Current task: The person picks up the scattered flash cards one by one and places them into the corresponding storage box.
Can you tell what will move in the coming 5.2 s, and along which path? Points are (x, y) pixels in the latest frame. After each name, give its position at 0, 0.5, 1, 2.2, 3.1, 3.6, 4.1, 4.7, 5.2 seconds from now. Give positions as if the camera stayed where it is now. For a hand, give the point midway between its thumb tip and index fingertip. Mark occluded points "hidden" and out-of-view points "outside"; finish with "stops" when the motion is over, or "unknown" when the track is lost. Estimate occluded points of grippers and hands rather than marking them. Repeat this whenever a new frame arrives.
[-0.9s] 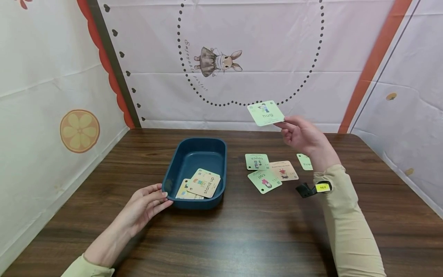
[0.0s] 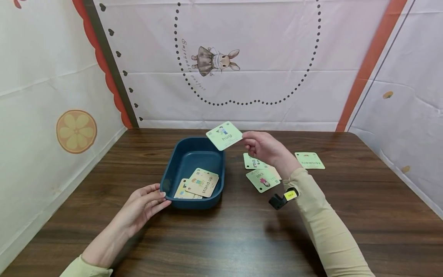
green "hug" flash card: (224, 135) (211, 143) (205, 141) (192, 185) stops
right hand: (240, 136) (227, 142) (220, 139) (216, 131) (233, 131) (246, 134) (250, 136) (254, 142) (255, 145)

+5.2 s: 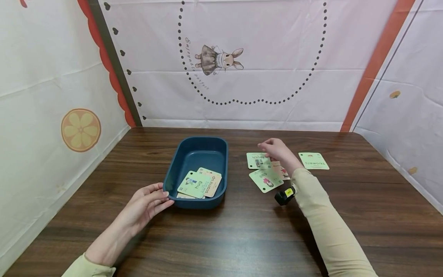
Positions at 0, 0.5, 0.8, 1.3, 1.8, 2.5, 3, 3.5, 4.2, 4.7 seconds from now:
green "touch" flash card: (258, 160) (258, 160) (258, 160) (256, 160) (254, 163) (258, 162) (258, 164) (256, 165) (254, 155) (255, 148)
right hand: (258, 145) (262, 151) (263, 151) (259, 157) (256, 161) (261, 155) (262, 154) (262, 153) (265, 147) (268, 144)

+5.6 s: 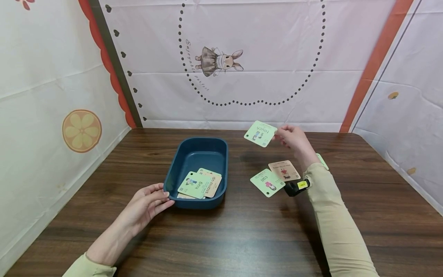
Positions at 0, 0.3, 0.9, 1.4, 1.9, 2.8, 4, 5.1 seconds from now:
green "touch" flash card: (260, 133) (260, 130) (258, 126) (253, 124) (246, 123) (221, 130) (193, 187) (193, 187)
right hand: (275, 133) (275, 129) (273, 123) (269, 121) (262, 120) (235, 123) (209, 119) (223, 126)

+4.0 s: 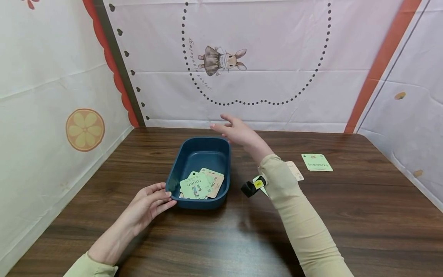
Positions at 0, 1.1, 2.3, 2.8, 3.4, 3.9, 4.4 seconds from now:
right hand: (212, 119) (226, 126) (251, 157) (261, 165) (271, 176) (274, 185) (274, 185)

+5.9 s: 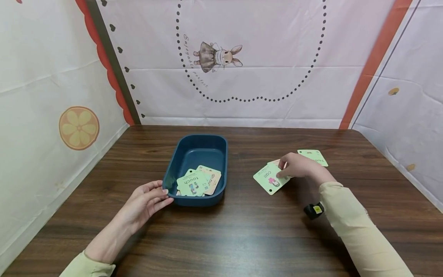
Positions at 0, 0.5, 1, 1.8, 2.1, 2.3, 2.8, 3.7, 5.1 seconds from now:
green "call" flash card: (271, 178) (273, 178) (272, 169) (268, 162) (267, 162) (266, 162) (265, 153) (264, 136) (249, 108)
right hand: (277, 175) (281, 174) (283, 166) (280, 163) (278, 162) (278, 162) (277, 155) (277, 139) (262, 112)

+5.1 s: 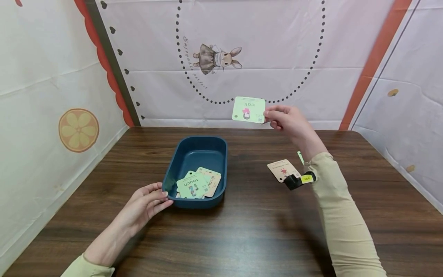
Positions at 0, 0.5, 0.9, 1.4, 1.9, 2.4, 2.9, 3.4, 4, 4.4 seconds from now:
green "call" flash card: (248, 109) (234, 105) (220, 110) (204, 123) (195, 145) (196, 187) stops
right hand: (261, 113) (248, 107) (234, 107) (217, 114) (206, 113) (212, 111) (219, 116) (224, 121) (238, 126) (246, 132)

